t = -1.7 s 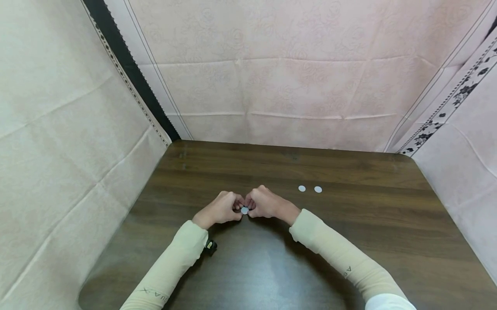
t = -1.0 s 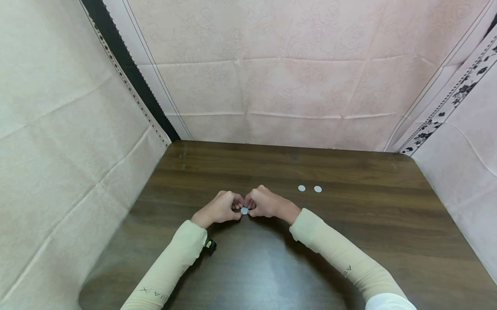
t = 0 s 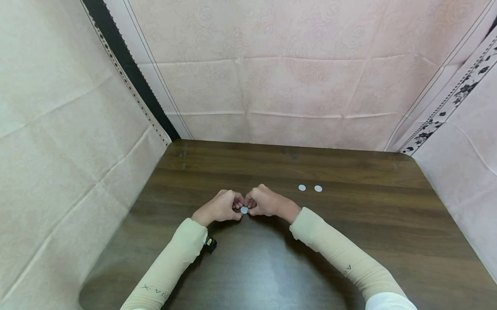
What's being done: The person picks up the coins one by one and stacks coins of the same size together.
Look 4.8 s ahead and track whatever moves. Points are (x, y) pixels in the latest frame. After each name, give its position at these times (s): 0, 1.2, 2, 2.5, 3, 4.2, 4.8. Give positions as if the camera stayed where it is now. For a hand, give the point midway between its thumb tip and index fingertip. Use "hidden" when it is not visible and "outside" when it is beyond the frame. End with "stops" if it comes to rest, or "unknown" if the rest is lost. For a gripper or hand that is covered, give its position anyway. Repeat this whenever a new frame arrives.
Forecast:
silver coin: (302, 188) (302, 188) (302, 188) (302, 188) (301, 187) (296, 193) (293, 208)
right hand: (245, 210) (249, 206) (282, 190) (300, 185) (303, 189) (298, 194) (296, 209)

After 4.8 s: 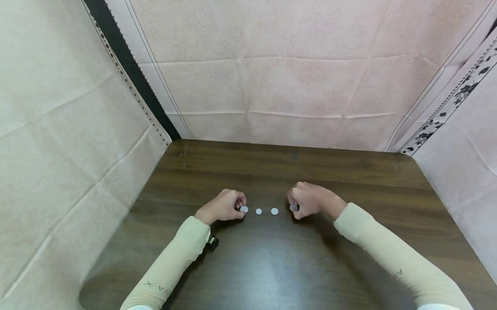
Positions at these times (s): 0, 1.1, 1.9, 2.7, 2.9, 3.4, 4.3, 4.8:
left hand: (243, 211) (243, 210) (252, 204) (285, 212) (286, 212) stops
right hand: (297, 209) (294, 213) (293, 213) (294, 213) (293, 214) (292, 214) (306, 204) (317, 191)

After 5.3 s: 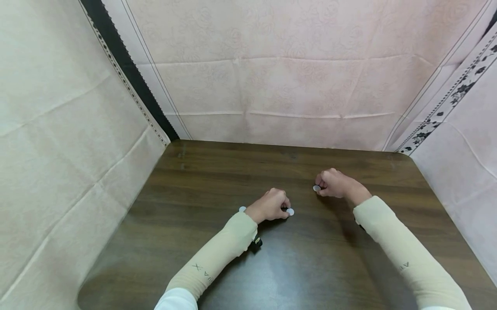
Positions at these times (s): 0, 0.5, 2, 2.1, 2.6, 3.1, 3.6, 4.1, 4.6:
silver coin: (317, 188) (316, 188) (314, 195) (312, 196) (304, 205) (295, 210) (292, 211) stops
right hand: (316, 190) (316, 191) (313, 196) (312, 198) (304, 206) (295, 211) (292, 213) stops

